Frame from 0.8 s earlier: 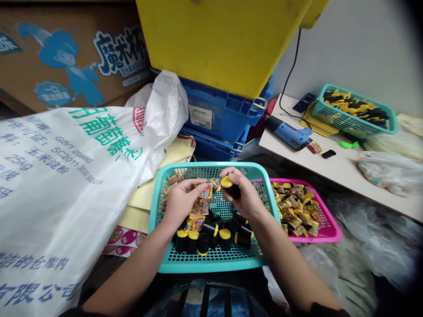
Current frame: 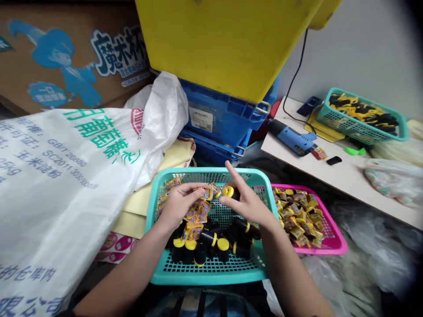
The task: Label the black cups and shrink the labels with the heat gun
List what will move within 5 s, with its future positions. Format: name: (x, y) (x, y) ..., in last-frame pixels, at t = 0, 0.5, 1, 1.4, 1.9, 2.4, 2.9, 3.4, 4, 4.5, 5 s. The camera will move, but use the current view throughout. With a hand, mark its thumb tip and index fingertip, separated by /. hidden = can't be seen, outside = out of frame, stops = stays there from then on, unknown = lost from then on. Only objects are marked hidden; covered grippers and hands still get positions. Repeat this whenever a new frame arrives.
black cup with yellow lid: (231, 193) (229, 187) (218, 190) (215, 190) (206, 199) (221, 186) hidden hidden (236, 194) stops
yellow printed label sleeve: (206, 192) (207, 190) (203, 189) (202, 191) (203, 199) (216, 187) hidden hidden (236, 194) stops
black cup with yellow lid: hidden hidden hidden hidden hidden hidden hidden hidden (226, 232) (223, 187) (220, 192)
yellow printed label sleeve: hidden hidden hidden hidden hidden hidden (205, 200) (209, 193) (201, 195) stops
left hand: (206, 190)/(206, 185) (203, 188)/(204, 185) (202, 187)/(203, 183) (208, 194)/(206, 184) (215, 208)/(213, 192) (200, 188)/(197, 173) (194, 183)/(196, 177) (213, 200)/(210, 187) (203, 195)/(194, 191) (201, 189)/(198, 187) (204, 188)/(205, 186)
right hand: (220, 200)/(221, 168) (230, 187)/(231, 183) (219, 194)/(224, 186) (215, 198)/(219, 187) (213, 200)/(204, 193) (223, 191)/(225, 180) (208, 201)/(210, 205) (211, 199)/(214, 204) (230, 236)/(228, 232) (224, 188)/(218, 177) (218, 200)/(217, 188)

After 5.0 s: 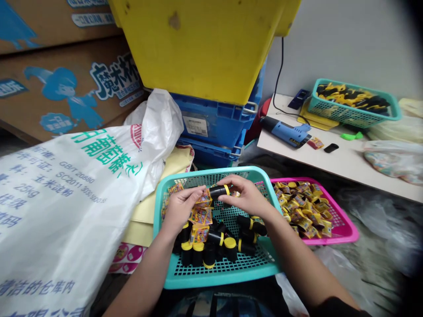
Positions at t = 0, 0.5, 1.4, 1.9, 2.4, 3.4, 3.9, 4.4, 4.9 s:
black cup with yellow lid: (219, 191) (215, 199) (210, 195) (211, 195) (216, 199) (236, 185) (249, 191) stops
yellow printed label sleeve: (204, 195) (204, 199) (204, 198) (205, 196) (207, 199) (231, 187) (247, 192) stops
yellow printed label sleeve: hidden hidden hidden hidden hidden hidden (205, 196) (202, 194) (199, 188)
left hand: (203, 189)/(205, 188) (213, 203)/(210, 191) (209, 196)/(206, 187) (212, 196)/(211, 189) (220, 203)/(214, 190) (203, 187)/(202, 173) (186, 184)/(188, 181) (205, 193)/(198, 184) (200, 187)/(194, 180)
right hand: (218, 199)/(216, 188) (220, 197)/(205, 185) (213, 200)/(214, 190) (218, 197)/(214, 191) (225, 196)/(209, 186) (236, 190)/(234, 178) (200, 206)/(207, 208) (215, 241)/(223, 231) (206, 242)/(198, 228)

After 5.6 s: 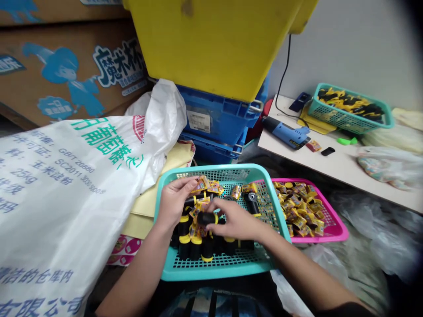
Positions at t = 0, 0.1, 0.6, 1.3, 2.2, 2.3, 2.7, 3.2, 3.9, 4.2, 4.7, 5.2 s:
black cup with yellow lid: (207, 218) (225, 187) (222, 192) (213, 199) (213, 197) (212, 199) (212, 201) (218, 190) (248, 187) stops
yellow printed label sleeve: (200, 184) (204, 186) (208, 191) (207, 198) (208, 198) (208, 198) (209, 201) (215, 191) (246, 187) stops
yellow printed label sleeve: hidden hidden hidden hidden hidden hidden hidden hidden (206, 205) (209, 186) (199, 201) (196, 195)
left hand: (197, 181)/(197, 178) (199, 183)/(199, 181) (208, 186)/(208, 184) (221, 205)/(219, 192) (221, 202)/(217, 191) (223, 203)/(220, 193) (221, 205)/(219, 195) (222, 200)/(220, 181) (195, 180)/(197, 177) (214, 194)/(209, 181) (200, 201)/(198, 206) (195, 195)/(190, 198)
right hand: (209, 229)/(210, 216) (223, 196)/(223, 187) (226, 195)/(224, 187) (223, 198)/(213, 192) (225, 199)/(219, 187) (225, 196)/(215, 187) (223, 199)/(212, 190) (229, 192)/(225, 179) (213, 199)/(213, 203) (218, 187)/(223, 197) (219, 234)/(216, 215) (226, 206)/(227, 208)

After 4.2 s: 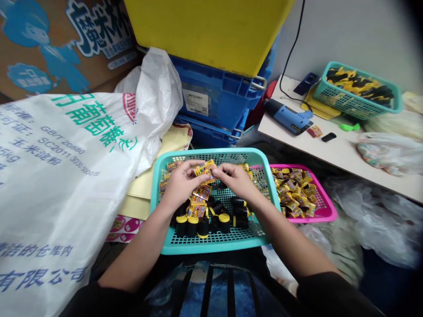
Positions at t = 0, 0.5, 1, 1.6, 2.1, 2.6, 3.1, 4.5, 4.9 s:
black cup with yellow lid: hidden hidden (223, 195) (229, 168) (224, 166) (221, 167) (209, 172) (241, 170) (241, 170)
yellow printed label sleeve: (205, 169) (195, 184) (191, 178) (201, 170) (207, 170) (204, 171) (203, 172) (239, 170) (239, 170)
left hand: (210, 175)/(205, 164) (195, 183)/(194, 188) (190, 177)/(186, 180) (206, 168)/(198, 171) (211, 167)/(209, 166) (209, 164)/(205, 164) (223, 177)/(214, 165) (217, 163)/(221, 163) (192, 181)/(198, 173)
right hand: (214, 169)/(219, 179) (214, 214)/(212, 197) (221, 186)/(222, 189) (244, 158)/(223, 156) (241, 164)/(231, 157) (238, 165)/(228, 163) (221, 179)/(217, 166) (221, 190)/(223, 189) (205, 179)/(206, 182)

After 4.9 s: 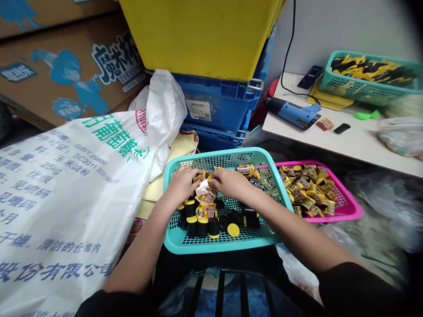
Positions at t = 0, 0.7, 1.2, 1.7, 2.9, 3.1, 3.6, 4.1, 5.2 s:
black cup with yellow lid: hidden (226, 186) (233, 172) (232, 162) (214, 177) (213, 179) (211, 180) (217, 180) (220, 173)
yellow printed label sleeve: (204, 186) (209, 175) (215, 174) (216, 170) (208, 177) (208, 179) (205, 179) (210, 180) (220, 173)
left hand: (199, 184)/(204, 176) (204, 175)/(202, 164) (216, 174)/(211, 162) (212, 168)/(211, 167) (218, 179)/(216, 169) (218, 181)/(216, 171) (219, 185)/(214, 175) (224, 186)/(220, 176) (211, 182)/(217, 175)
right hand: (211, 181)/(213, 184) (226, 186)/(220, 176) (217, 171)/(225, 177) (236, 159)/(232, 151) (221, 171)/(211, 170) (221, 174)/(214, 172) (219, 176)/(213, 175) (236, 176)/(223, 175) (219, 179)/(225, 183)

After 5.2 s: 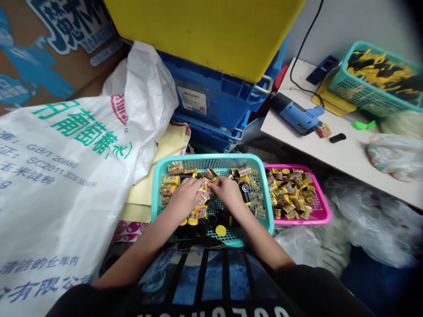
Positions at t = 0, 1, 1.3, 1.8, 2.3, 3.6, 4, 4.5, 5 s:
black cup with yellow lid: (211, 175) (228, 178) stops
yellow printed label sleeve: (210, 175) (228, 179) stops
yellow printed label sleeve: hidden hidden (217, 186) (222, 187) (208, 186) (212, 177) (212, 177) (208, 181) (207, 181)
black cup with yellow lid: (218, 228) (218, 228) (218, 228) (218, 228) (218, 228) (218, 228) (218, 228) (218, 228) (224, 219)
left hand: (200, 190)/(207, 182) (202, 172)/(205, 175) (210, 183)/(208, 187) (214, 193)/(221, 195) (191, 187)/(197, 182) (204, 184)/(207, 177) (201, 185)/(198, 184) (208, 186)/(202, 172) (205, 184)/(201, 182)
right hand: (209, 184)/(215, 189) (222, 192)/(225, 198) (231, 180)/(222, 193) (230, 188)/(222, 182) (213, 190)/(221, 192) (212, 184)/(214, 189) (218, 180)/(223, 188) (229, 220)/(220, 217) (232, 224)/(223, 216)

